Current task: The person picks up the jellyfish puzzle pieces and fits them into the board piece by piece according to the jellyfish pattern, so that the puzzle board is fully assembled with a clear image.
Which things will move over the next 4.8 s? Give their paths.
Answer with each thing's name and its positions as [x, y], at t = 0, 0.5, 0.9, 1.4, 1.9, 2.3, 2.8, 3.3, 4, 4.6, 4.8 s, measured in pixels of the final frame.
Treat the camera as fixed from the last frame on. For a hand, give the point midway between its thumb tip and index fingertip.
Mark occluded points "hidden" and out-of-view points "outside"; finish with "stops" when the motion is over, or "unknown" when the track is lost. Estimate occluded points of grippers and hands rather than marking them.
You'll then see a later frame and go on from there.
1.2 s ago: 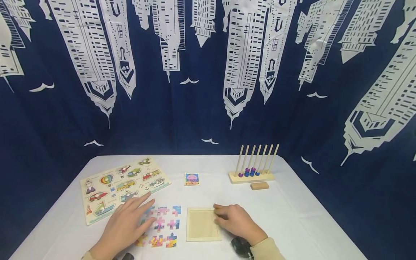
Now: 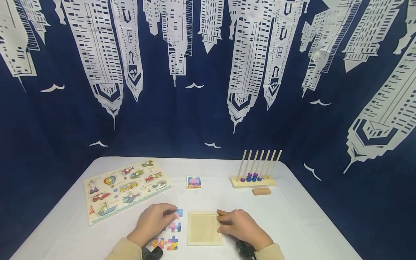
light blue corner puzzle piece with pink patch: [179, 213] [180, 213] [181, 214] [194, 218] [206, 225] [207, 224] [213, 220] stops
left hand: [182, 213] [183, 212] [184, 214] [199, 218] [210, 227] [210, 232] [216, 231] [218, 229] [171, 209] [168, 214] [169, 213]

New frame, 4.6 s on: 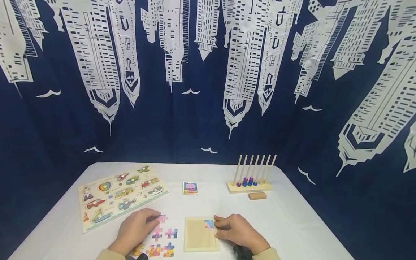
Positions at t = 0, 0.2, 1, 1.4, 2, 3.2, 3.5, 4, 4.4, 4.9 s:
pink jellyfish face puzzle piece: [162, 218] [163, 217] [167, 217] [168, 217] [186, 221] [203, 223] stops
left hand: [164, 219] [165, 218] [170, 215] [171, 215] [191, 221] [207, 225] [207, 225] [210, 227] [211, 228] [187, 201]

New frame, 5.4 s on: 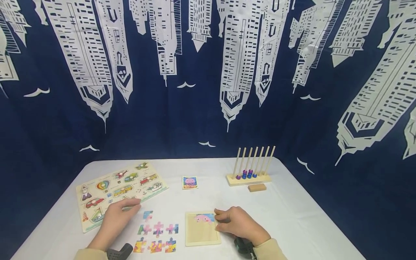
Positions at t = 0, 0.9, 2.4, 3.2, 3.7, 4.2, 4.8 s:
blue and teal corner puzzle piece: [148, 214] [148, 215] [154, 212] [193, 221] [194, 219] stops
left hand: [146, 203] [152, 213] [157, 205] [196, 215] [198, 214] [201, 219] [201, 217]

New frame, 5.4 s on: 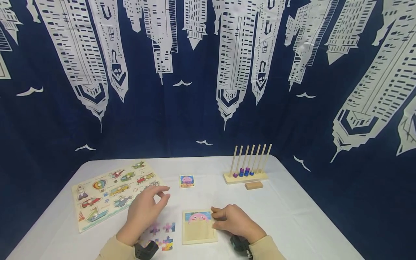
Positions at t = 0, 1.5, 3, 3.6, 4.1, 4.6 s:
pink and dark blue edge puzzle piece: [170, 227] [170, 228] [171, 226] [187, 224] [207, 224] [208, 224]
left hand: [175, 193] [173, 227] [175, 225] [191, 223] [210, 224] [212, 225]

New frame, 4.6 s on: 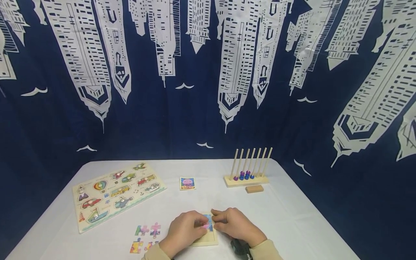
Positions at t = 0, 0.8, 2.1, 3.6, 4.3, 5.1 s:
left hand: [213, 227] [215, 230] [151, 204] [159, 230] [159, 228] [159, 225]

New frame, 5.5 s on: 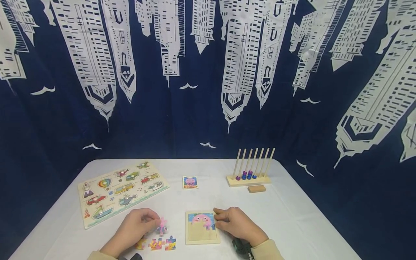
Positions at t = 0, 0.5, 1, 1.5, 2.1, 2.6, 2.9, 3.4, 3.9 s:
pink jellyfish tentacles puzzle piece: [162, 225] [182, 222] [199, 225] stops
left hand: [165, 221] [185, 218] [203, 219] [204, 222] [208, 222] [205, 222] [205, 221] [177, 200] [144, 212]

